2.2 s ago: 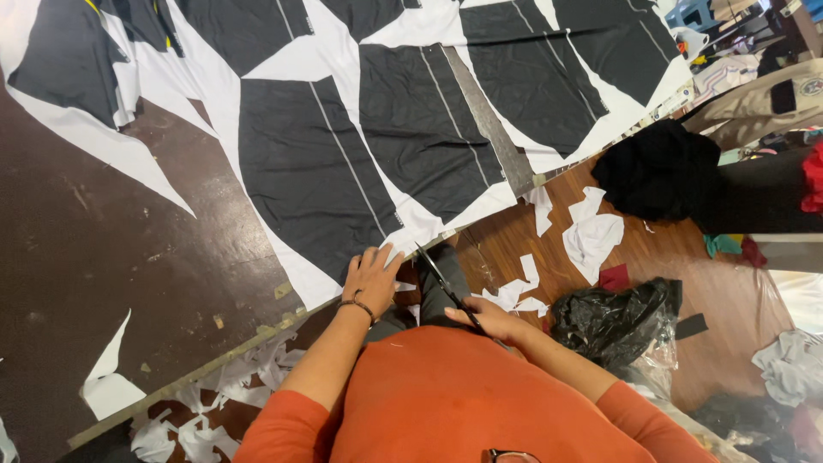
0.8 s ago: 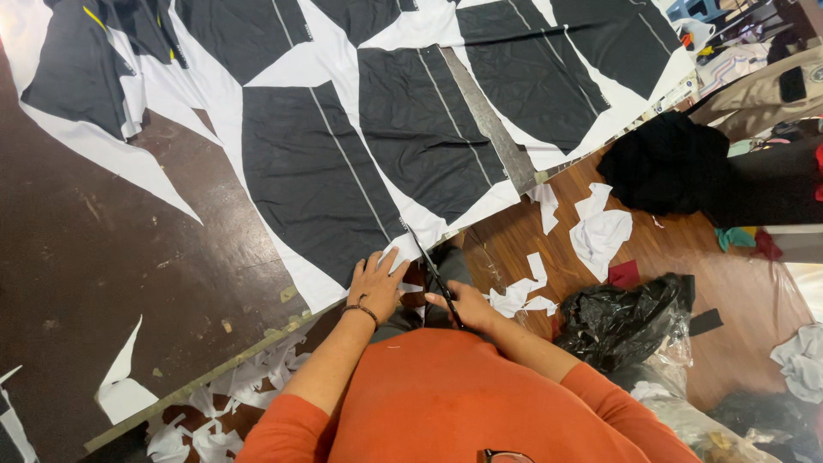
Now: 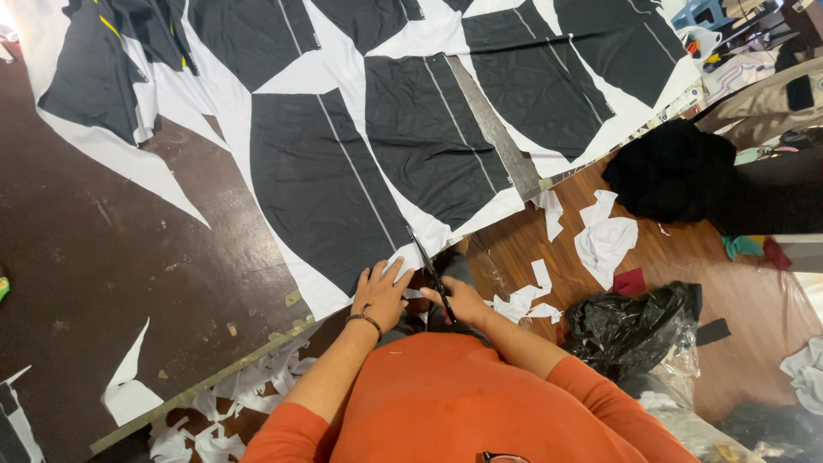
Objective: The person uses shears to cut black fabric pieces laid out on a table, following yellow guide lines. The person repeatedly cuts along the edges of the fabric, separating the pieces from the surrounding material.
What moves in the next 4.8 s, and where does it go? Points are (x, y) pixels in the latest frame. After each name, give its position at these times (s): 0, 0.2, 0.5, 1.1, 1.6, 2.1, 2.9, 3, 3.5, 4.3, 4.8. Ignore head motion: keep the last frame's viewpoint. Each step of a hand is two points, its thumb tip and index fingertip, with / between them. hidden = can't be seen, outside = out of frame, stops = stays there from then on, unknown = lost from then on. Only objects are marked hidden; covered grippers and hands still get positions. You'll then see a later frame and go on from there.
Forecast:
black-handled shears: (432, 275) (429, 272) (429, 268) (426, 261) (417, 248) (414, 242) (405, 228) (403, 226) (396, 218) (386, 194) (380, 185)
left hand: (404, 302)/(409, 272) (405, 305)/(411, 273) (403, 306)/(409, 271) (401, 308)/(405, 275) (399, 309)/(401, 278) (398, 312)/(401, 279) (393, 313)/(397, 280) (393, 313)/(396, 279) (389, 300)/(391, 269) (326, 305)/(270, 259) (326, 307)/(272, 260)
right hand: (418, 292)/(436, 302) (417, 290)/(436, 300) (415, 288)/(434, 299) (413, 281)/(432, 292) (404, 266)/(424, 279) (400, 258)/(419, 270) (390, 239)/(409, 252) (388, 237)/(407, 249) (381, 227)/(404, 240) (370, 204)/(389, 212) (365, 195)/(382, 209)

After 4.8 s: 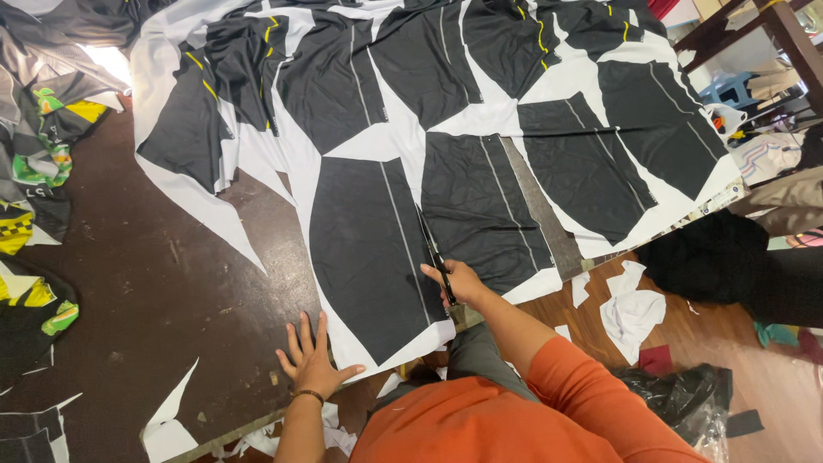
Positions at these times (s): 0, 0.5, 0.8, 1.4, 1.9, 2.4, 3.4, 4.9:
black-handled shears: (436, 257) (433, 245) (428, 236) (424, 225) (422, 213) (421, 200) (442, 127) (438, 134)
left hand: (367, 366)/(321, 313) (367, 366)/(321, 313) (366, 367)/(321, 313) (366, 366)/(321, 312) (368, 366)/(322, 312) (365, 363)/(325, 313) (409, 321)/(384, 313) (427, 194)/(408, 176)
right hand: (422, 266)/(434, 278) (418, 254)/(431, 260) (413, 242)/(425, 252) (410, 232)/(424, 239) (405, 215)/(415, 227) (408, 206)/(418, 218) (462, 136)/(473, 119) (460, 141)/(468, 128)

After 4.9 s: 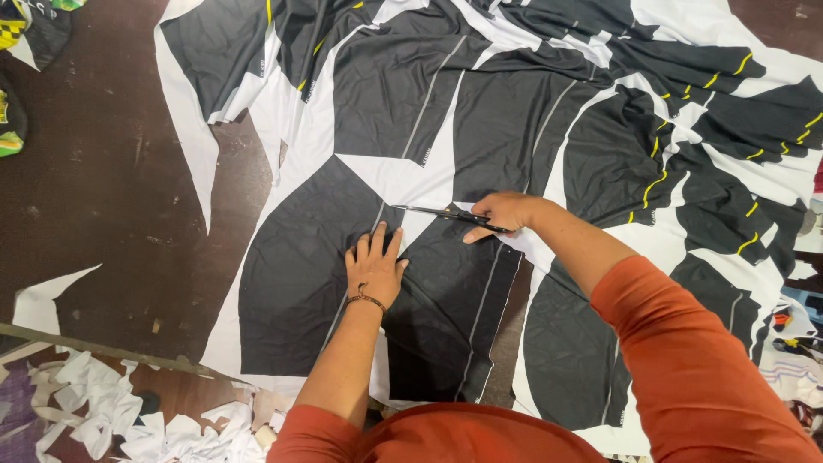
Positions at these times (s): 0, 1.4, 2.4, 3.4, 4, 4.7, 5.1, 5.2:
black-handled shears: (455, 216) (423, 246) (401, 228) (377, 207) (375, 202) (385, 400) (382, 407) (379, 403)
left hand: (404, 262)/(398, 231) (397, 267)/(389, 239) (394, 269)/(386, 241) (392, 273)/(387, 242) (388, 275)/(384, 244) (318, 378)/(296, 372) (326, 380)/(320, 376) (325, 381)/(320, 375)
right hand: (467, 242)/(490, 231) (415, 272)/(443, 274) (401, 258)/(420, 258) (371, 231)/(394, 234) (369, 226)/(397, 227) (399, 425)/(416, 409) (382, 435)/(400, 423) (376, 432)/(396, 421)

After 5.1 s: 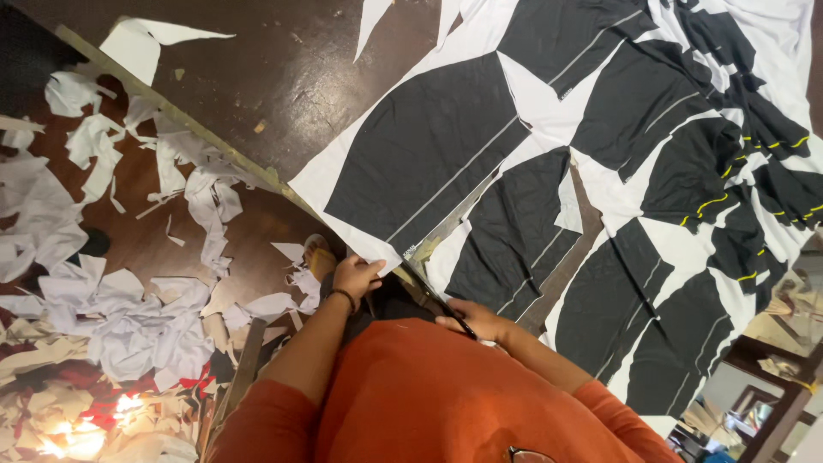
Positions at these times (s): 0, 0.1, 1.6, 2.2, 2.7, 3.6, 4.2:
black-handled shears: (438, 300) (434, 296) (420, 270) (401, 264) (397, 261) (373, 249) (360, 264)
left hand: (385, 260)/(371, 258) (384, 261)/(370, 258) (382, 265)/(371, 265) (386, 270)/(370, 264) (386, 275)/(373, 267) (379, 281)/(367, 272) (311, 224)/(328, 209)
right hand: (437, 321)/(446, 321) (428, 318)/(440, 319) (425, 298)/(446, 292) (402, 291)/(425, 285) (397, 289)/(419, 282) (376, 277)/(400, 271) (348, 296)/(365, 300)

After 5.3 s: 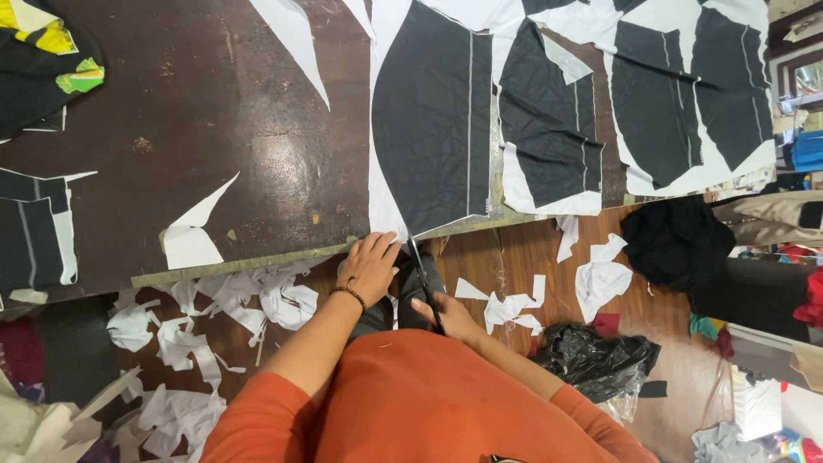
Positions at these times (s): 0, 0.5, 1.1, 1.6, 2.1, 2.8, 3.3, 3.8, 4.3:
black-handled shears: (426, 284) (427, 272) (421, 258) (415, 249) (408, 238) (397, 218) (384, 196) (372, 182) (371, 174)
left hand: (397, 269)/(399, 244) (397, 270)/(397, 244) (396, 270)/(396, 244) (396, 270)/(396, 245) (391, 276)/(394, 249) (385, 280)/(389, 253) (375, 270)/(374, 247) (370, 274)/(363, 249) (352, 272)/(355, 247)
right hand: (409, 303)/(426, 321) (411, 290)/(429, 302) (406, 272)/(422, 284) (403, 269)/(419, 282) (393, 251)/(408, 265) (380, 226)/(393, 243) (365, 198)/(375, 220) (356, 182)/(365, 207) (354, 172)/(361, 198)

